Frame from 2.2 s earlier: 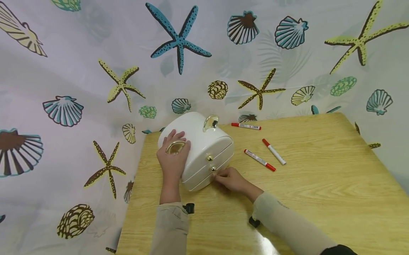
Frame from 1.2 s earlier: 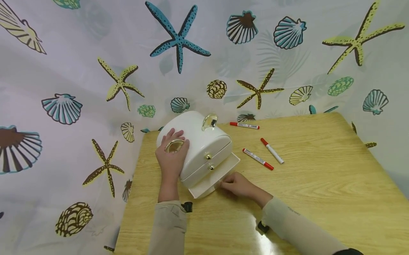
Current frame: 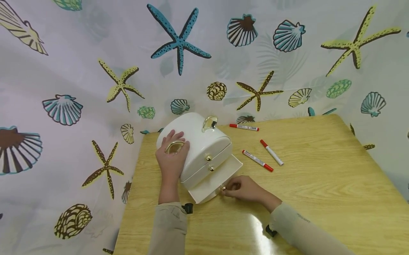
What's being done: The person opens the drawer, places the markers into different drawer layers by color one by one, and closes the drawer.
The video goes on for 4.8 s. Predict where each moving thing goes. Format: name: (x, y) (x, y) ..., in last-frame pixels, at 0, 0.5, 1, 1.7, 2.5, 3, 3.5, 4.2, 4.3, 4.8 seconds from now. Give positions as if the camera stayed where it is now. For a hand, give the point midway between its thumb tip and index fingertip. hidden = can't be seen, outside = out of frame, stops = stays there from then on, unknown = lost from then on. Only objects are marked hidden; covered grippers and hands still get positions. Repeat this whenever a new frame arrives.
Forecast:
white marker with red cap: (258, 161) (258, 161) (258, 161) (256, 160) (257, 159) (255, 158) (254, 156) (251, 157) stops
right hand: (225, 189) (239, 174) (252, 158) (254, 157) (254, 157) (252, 156) (250, 154) (248, 155) stops

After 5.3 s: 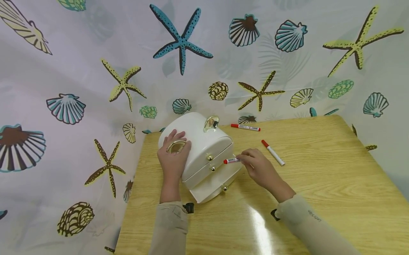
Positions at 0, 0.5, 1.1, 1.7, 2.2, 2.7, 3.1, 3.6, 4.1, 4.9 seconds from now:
white marker with red cap: (240, 159) (233, 163) (224, 172) (217, 182) stops
right hand: (239, 159) (233, 163) (224, 171) (222, 173) (231, 172) (238, 169) (246, 163) (252, 158) (258, 155) (265, 151)

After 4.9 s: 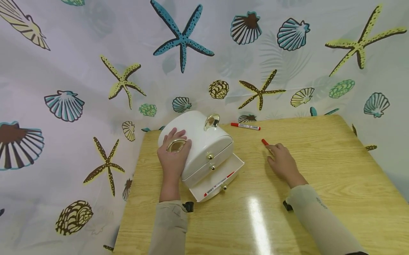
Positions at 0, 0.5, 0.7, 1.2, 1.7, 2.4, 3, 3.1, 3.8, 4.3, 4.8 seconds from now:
white marker with red cap: (272, 151) (273, 151) (274, 151) (276, 151) (276, 152) (276, 151) (272, 143) (271, 142) (265, 143) (261, 146) (250, 154)
right hand: (265, 150) (268, 150) (270, 150) (274, 151) (274, 151) (274, 149) (271, 142) (270, 142) (263, 143) (259, 147) (249, 153)

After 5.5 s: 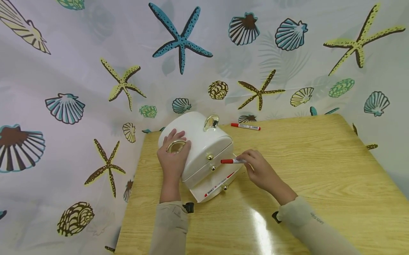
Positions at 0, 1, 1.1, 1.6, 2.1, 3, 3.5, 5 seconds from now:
white marker with red cap: (238, 161) (219, 176) (217, 180) (213, 176) stops
right hand: (240, 161) (229, 170) (229, 171) (233, 170) (238, 166) (244, 162) (246, 159) (246, 146)

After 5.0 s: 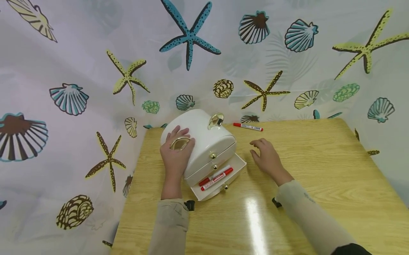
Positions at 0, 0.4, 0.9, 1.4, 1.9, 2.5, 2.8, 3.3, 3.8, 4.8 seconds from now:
right hand: (249, 147) (247, 142) (245, 138) (244, 132) (244, 130) (245, 130) (246, 129) (246, 129) (247, 130) (250, 133)

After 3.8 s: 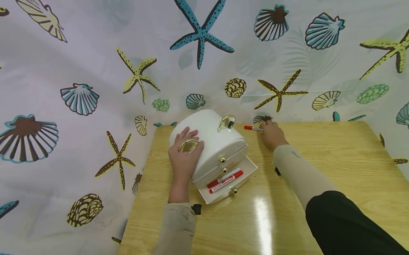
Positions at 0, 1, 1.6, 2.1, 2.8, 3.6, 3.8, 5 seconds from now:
white marker with red cap: (259, 129) (263, 134) (266, 133) (270, 135) (273, 140) (270, 150) (265, 153) (240, 170)
right hand: (258, 131) (262, 135) (266, 133) (269, 136) (272, 141) (266, 150) (263, 154) (243, 168)

